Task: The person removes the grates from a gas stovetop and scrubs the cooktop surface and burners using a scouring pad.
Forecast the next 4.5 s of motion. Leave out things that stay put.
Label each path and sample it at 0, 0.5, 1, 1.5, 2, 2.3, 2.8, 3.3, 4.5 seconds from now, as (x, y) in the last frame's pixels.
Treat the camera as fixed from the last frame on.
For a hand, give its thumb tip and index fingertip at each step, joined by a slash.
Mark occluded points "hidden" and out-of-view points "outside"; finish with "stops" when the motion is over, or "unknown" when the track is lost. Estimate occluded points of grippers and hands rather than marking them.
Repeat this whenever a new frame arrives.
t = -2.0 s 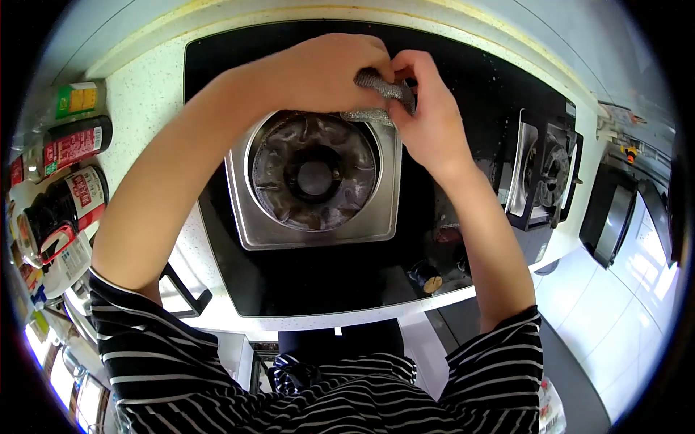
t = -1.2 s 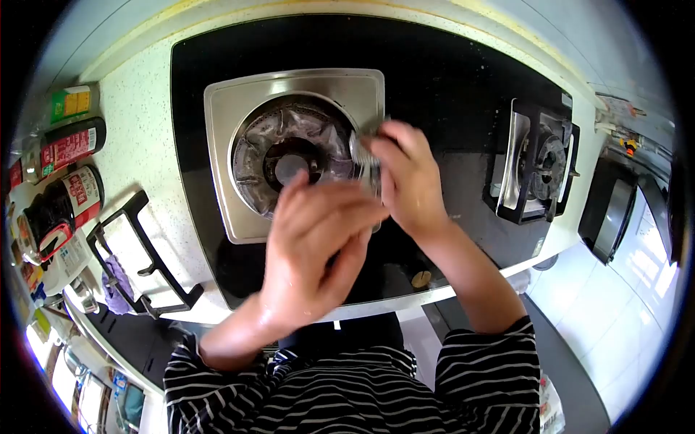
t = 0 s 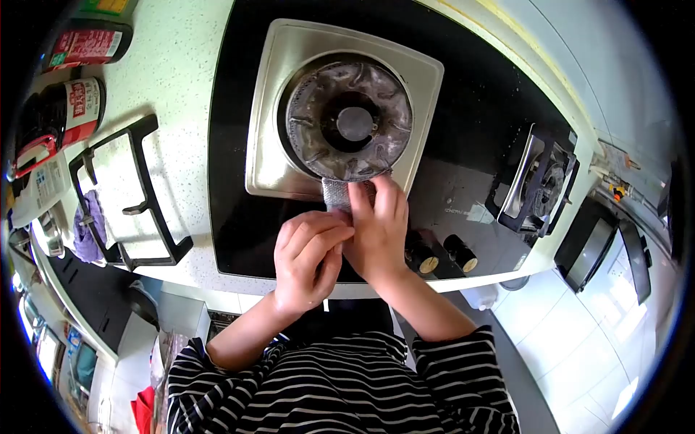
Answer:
silver scouring pad: (345, 195) (328, 196) (313, 192) (282, 158) (305, 193) (387, 180) (402, 164) (388, 179) (282, 166)
left hand: (336, 243)/(348, 225) (322, 219)/(326, 179) (306, 217)/(324, 186) (271, 176)/(287, 143) (304, 209)/(314, 176) (367, 230)/(378, 180) (387, 215)/(385, 169) (365, 216)/(371, 176) (286, 190)/(295, 161)
right hand: (345, 213)/(351, 179) (340, 225)/(337, 193) (325, 228)/(326, 194) (284, 221)/(290, 170) (318, 230)/(319, 192) (385, 215)/(388, 189) (400, 181)/(399, 166) (380, 211)/(385, 186) (286, 215)/(293, 180)

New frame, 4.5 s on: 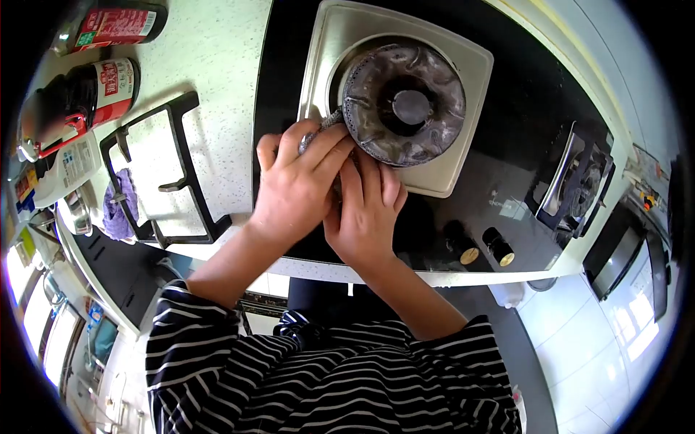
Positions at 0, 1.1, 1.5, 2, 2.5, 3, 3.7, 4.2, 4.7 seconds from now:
silver scouring pad: (331, 146) (332, 170) (329, 160) (289, 120) (269, 50) (272, 42) (311, 10) (293, 34) (284, 67)
left hand: (334, 171)/(346, 141) (325, 202)/(329, 162) (327, 199)/(338, 158) (300, 151)/(319, 106) (278, 78)/(309, 41) (282, 66)/(312, 34) (311, 25)/(338, 7) (298, 78)/(339, 60) (291, 126)/(324, 107)
right hand: (333, 197)/(342, 161) (333, 211)/(331, 180) (333, 215)/(339, 177) (304, 191)/(308, 138) (241, 131)/(277, 65) (245, 116)/(277, 55) (253, 77)/(304, 10) (248, 130)/(300, 63) (240, 169)/(287, 107)

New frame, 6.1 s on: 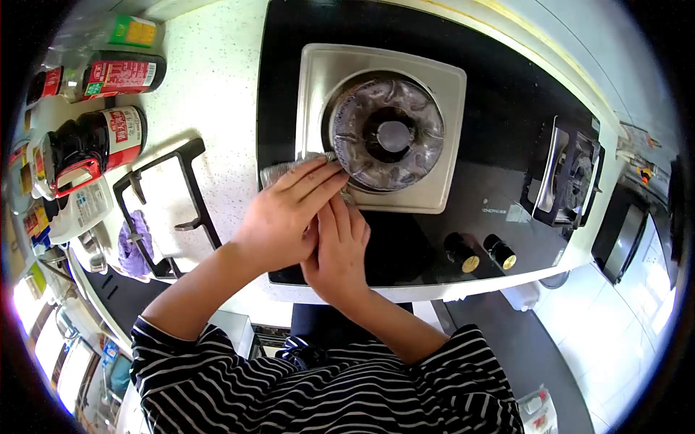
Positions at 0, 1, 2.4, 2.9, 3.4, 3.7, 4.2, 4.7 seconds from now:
silver scouring pad: (304, 179) (455, 133) (436, 62) (439, 56) (405, 57) (384, 52) (421, 48) (403, 42)
left hand: (315, 216)/(342, 179) (448, 224)/(455, 179) (496, 161)/(477, 115) (434, 148)/(441, 82) (373, 53)/(383, 32) (376, 61)/(378, 34) (401, 48)/(400, 33) (391, 47)/(401, 17)
right hand: (306, 239)/(322, 192) (457, 165)/(455, 135) (424, 80)/(404, 72) (430, 74)/(413, 67) (414, 71)/(407, 49) (401, 60)/(388, 46) (419, 55)/(415, 38) (406, 46)/(403, 25)

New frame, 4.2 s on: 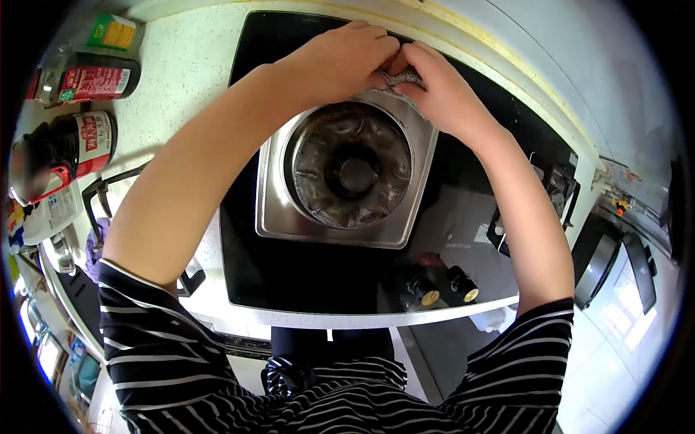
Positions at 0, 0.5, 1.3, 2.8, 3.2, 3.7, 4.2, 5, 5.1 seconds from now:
silver scouring pad: (399, 79) (381, 71) (292, 57) (451, 103) (462, 138) (485, 116) (498, 89) (492, 156) (465, 204)
left hand: (378, 78)/(379, 61) (367, 75)/(383, 44) (253, 76)/(275, 55) (421, 95)/(426, 94) (433, 151)/(436, 144) (457, 134)/(463, 124) (476, 104)/(481, 97) (467, 174)/(476, 158) (441, 220)/(451, 202)
right hand: (395, 86)/(394, 68) (383, 75)/(383, 52) (318, 72)/(296, 56) (458, 120)/(448, 101) (471, 160)/(458, 138) (493, 148)/(488, 122) (497, 111)/(499, 87) (495, 182)/(497, 161) (472, 225)/(471, 209)

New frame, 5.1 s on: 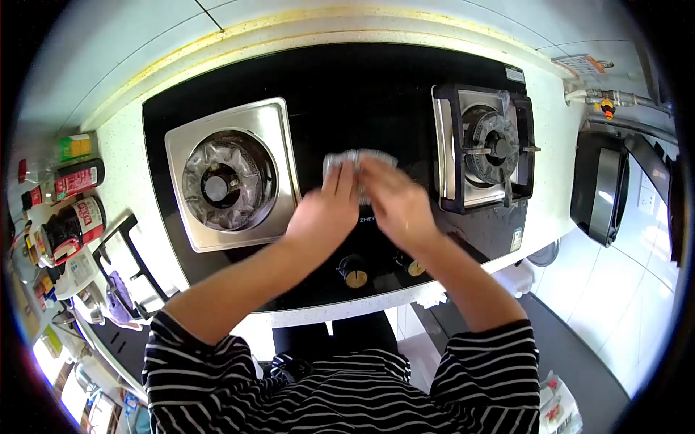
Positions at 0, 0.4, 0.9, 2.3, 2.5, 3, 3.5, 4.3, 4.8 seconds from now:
silver scouring pad: (359, 174) (344, 108) (348, 161) (366, 283) (334, 290) (461, 232) (465, 237) (474, 234) (474, 234)
black square burner grate: (489, 146) (489, 146) (489, 146) (489, 146) (489, 146) (489, 146) (489, 146) (486, 143) (539, 185)
left hand: (340, 198)/(343, 177) (323, 143)/(326, 121) (326, 187)/(335, 167) (346, 306)/(356, 290) (326, 310)/(332, 298) (449, 263)/(455, 239) (456, 268)/(463, 239) (454, 201)/(449, 169) (519, 227)/(516, 195)
right hand: (379, 192)/(363, 176) (362, 132)/(343, 113) (366, 171)/(350, 161) (374, 299)/(366, 288) (351, 303)/(340, 296) (468, 242)/(466, 234) (473, 247)/(473, 235) (519, 173)/(523, 182) (548, 221)/(547, 230)

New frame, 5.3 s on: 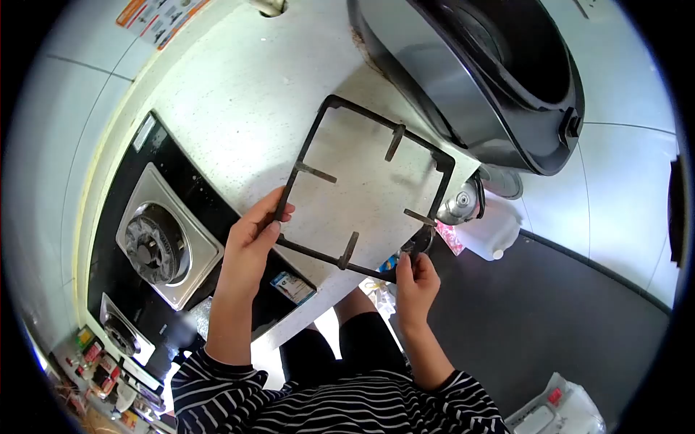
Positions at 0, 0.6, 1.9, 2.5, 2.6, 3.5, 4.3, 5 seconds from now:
silver scouring pad: (202, 316) (202, 316) (209, 262) (195, 212) (209, 229) (157, 164) (123, 198) (106, 228)
black square burner grate: (364, 187) (363, 163) (341, 181) stops
left hand: (278, 228)/(284, 190) (269, 183)/(272, 148) (224, 299)/(204, 273) (221, 252)/(197, 224) (237, 268)/(212, 238) (171, 188)/(161, 174) (115, 214)/(111, 203) (99, 243)/(95, 234)
right hand: (400, 256)/(401, 267) (393, 250)/(406, 237) (222, 276)/(202, 260) (204, 226)/(183, 213) (219, 239)/(197, 228) (157, 163)/(146, 162) (120, 198)/(111, 195) (103, 225)/(99, 225)

